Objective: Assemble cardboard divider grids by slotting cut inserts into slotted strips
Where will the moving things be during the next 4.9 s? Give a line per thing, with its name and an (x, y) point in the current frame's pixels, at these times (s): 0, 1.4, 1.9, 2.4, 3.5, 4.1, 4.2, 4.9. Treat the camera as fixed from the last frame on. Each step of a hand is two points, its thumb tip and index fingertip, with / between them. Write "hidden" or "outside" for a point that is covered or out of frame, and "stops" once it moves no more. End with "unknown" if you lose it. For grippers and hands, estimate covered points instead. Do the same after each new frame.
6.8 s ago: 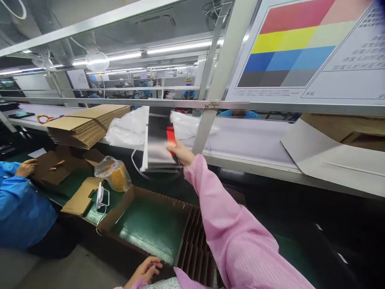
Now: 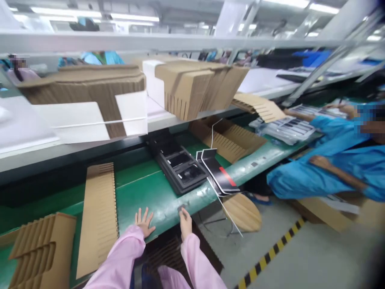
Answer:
stack of cardboard inserts in white wrapper: (90, 103) (135, 111) (156, 144) (163, 199) (155, 204) (148, 207) (148, 206) (129, 198)
white plastic bundle strap: (96, 123) (125, 134) (147, 181) (169, 230) hidden hidden hidden hidden
left hand: (154, 228)/(152, 213) (74, 239)/(93, 223) unknown
right hand: (182, 205)/(182, 206) (102, 153)/(112, 146) (140, 234)/(154, 229) (163, 231)/(169, 235) (159, 265)/(154, 256) (149, 271)/(145, 265) (149, 272)/(145, 267) (175, 237)/(169, 234)

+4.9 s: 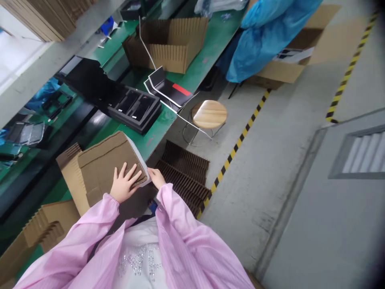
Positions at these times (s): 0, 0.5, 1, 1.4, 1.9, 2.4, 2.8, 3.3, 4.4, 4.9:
stack of cardboard inserts in white wrapper: (111, 167) (110, 169) (114, 168) (117, 167) (119, 165) (119, 164) (118, 167) (125, 169) (133, 169) (137, 166)
left hand: (137, 187)/(142, 173) (136, 189)/(138, 176) (136, 190)/(143, 178) (142, 190)/(149, 178) (156, 186)/(160, 175) (159, 186)/(159, 170) (107, 182)/(104, 172) (105, 194)/(107, 199) (104, 185)/(117, 191) (119, 186)/(124, 192)
right hand: (146, 169)/(144, 170) (142, 163)/(143, 169) (146, 173)/(146, 178) (151, 172)/(152, 177) (152, 178)/(154, 177) (153, 174)/(154, 172) (161, 174)/(162, 172) (149, 181)/(153, 177) (151, 169)/(160, 167) (155, 167)/(169, 161)

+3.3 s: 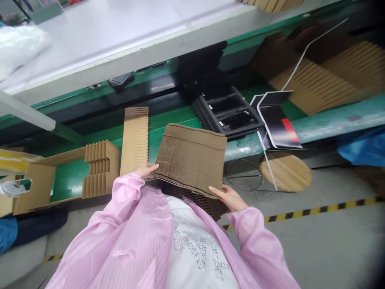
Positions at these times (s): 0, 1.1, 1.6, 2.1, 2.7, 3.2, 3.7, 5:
stack of cardboard inserts in white wrapper: (191, 159) (192, 163) (196, 163) (185, 158) (192, 160) (186, 159) (185, 157) (182, 160)
left hand: (161, 165)/(157, 169) (157, 155)/(162, 167) (165, 164)/(166, 172) (163, 162)/(163, 169) (162, 165)/(160, 172) (164, 173)/(161, 182) (159, 172)/(157, 175) (166, 141)/(166, 146)
right hand: (208, 188)/(211, 185) (212, 177)/(217, 180) (218, 179)/(231, 183) unknown

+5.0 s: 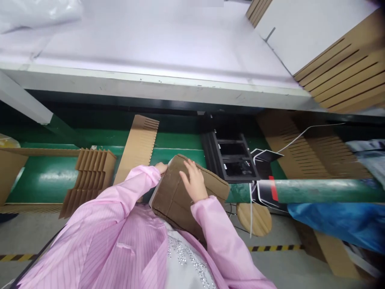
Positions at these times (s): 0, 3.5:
stack of cardboard inserts in white wrapper: (188, 197) (187, 189)
left hand: (172, 167)/(170, 171) (177, 153)/(175, 152)
right hand: (181, 173)/(182, 163) (171, 153)/(173, 146)

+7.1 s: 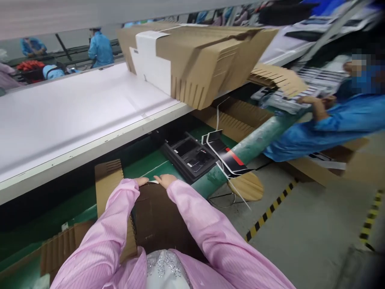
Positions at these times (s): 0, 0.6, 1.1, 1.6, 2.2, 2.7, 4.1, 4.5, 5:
stack of cardboard inserts in white wrapper: (158, 218) (161, 218) (161, 219) (160, 218) (159, 218) (159, 216) (148, 215) (159, 218) (163, 221)
white plastic bundle strap: hidden hidden hidden (153, 180) (151, 184) (150, 183) (137, 184) (182, 204) (187, 224)

